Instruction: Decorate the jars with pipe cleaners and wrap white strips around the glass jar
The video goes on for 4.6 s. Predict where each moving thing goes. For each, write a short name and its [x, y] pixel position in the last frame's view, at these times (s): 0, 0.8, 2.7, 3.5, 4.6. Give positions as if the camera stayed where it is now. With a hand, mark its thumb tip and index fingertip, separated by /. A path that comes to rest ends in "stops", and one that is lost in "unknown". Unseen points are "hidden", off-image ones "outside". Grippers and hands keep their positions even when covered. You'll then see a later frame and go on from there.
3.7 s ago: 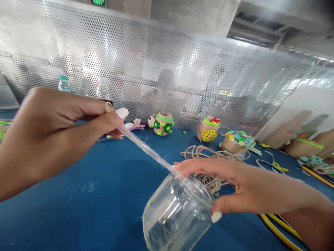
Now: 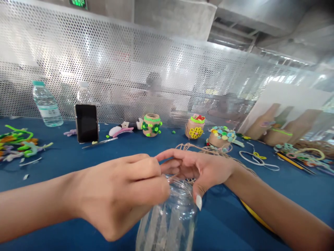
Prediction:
clear glass jar: [168, 219] [161, 220] [162, 230] [158, 222] [159, 227]
left hand: [152, 179]/[152, 204] [152, 184]/[160, 200] [141, 199]/[152, 222] [145, 190]/[149, 207] [148, 198]/[149, 216]
right hand: [199, 209]/[155, 163] [189, 222]/[151, 164] outside/[151, 176] [188, 248]/[152, 169] outside/[155, 172]

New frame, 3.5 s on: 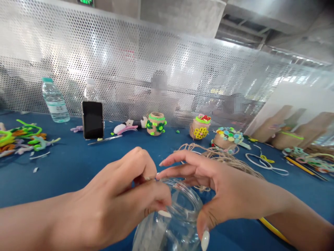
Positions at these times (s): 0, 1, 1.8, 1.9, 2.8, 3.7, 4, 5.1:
clear glass jar: [168, 222] [170, 226] [172, 229] [171, 230] [171, 230] [172, 228] [173, 229] [180, 231]
left hand: [154, 188]/[158, 205] [158, 197]/[158, 214] [153, 204]/[159, 212] unknown
right hand: [201, 250]/[160, 167] outside/[163, 170] outside/[166, 174] outside/[166, 174] outside/[167, 177] outside/[172, 179] outside/[174, 184] outside/[172, 188]

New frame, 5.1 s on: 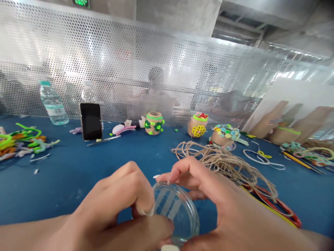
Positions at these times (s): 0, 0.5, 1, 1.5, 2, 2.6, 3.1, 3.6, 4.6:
clear glass jar: [171, 222] [152, 229] outside outside outside outside outside outside [156, 222]
white tape backing strips: [149, 211] [133, 215] [114, 220] hidden hidden [116, 182] [101, 171] [135, 196] [150, 171]
left hand: [156, 216]/[151, 229] [155, 180]/[150, 206] outside outside outside unknown
right hand: outside/[165, 183] outside/[161, 193] outside/[140, 207] unknown

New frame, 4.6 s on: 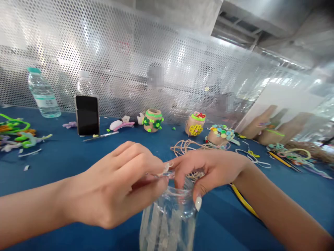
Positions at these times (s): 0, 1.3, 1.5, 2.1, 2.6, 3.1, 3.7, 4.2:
clear glass jar: [169, 220] [168, 213] stops
left hand: [159, 175]/[159, 177] [155, 172]/[158, 174] [157, 166]/[157, 171] [156, 166]/[161, 175] [153, 170]/[155, 176] [153, 174]/[151, 190] [147, 168]/[159, 184] [152, 168]/[155, 184]
right hand: [193, 206]/[183, 203] [187, 197]/[181, 199] [187, 200]/[180, 201] [188, 203]/[180, 203] [190, 208]/[180, 205] [188, 208]/[179, 207] [188, 208]/[177, 208] [189, 211]/[178, 208]

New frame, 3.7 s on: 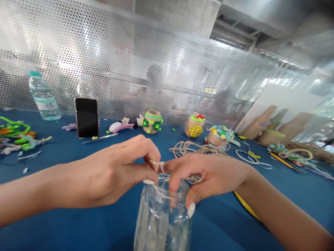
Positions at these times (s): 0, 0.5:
white tape backing strips: [158, 165] [161, 172]

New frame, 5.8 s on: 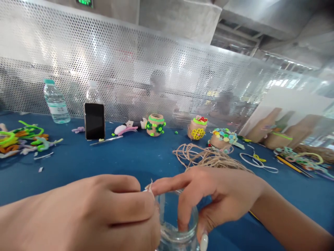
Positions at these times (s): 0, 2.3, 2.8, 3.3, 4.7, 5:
clear glass jar: [175, 227] [166, 225] [159, 211] [168, 217] [176, 235] [167, 242]
white tape backing strips: hidden hidden hidden [126, 157] [182, 180] [187, 184]
right hand: outside/[197, 243] outside/[173, 246] [170, 200]/[164, 188] [192, 211]/[175, 200] outside/[169, 238] outside/[160, 242]

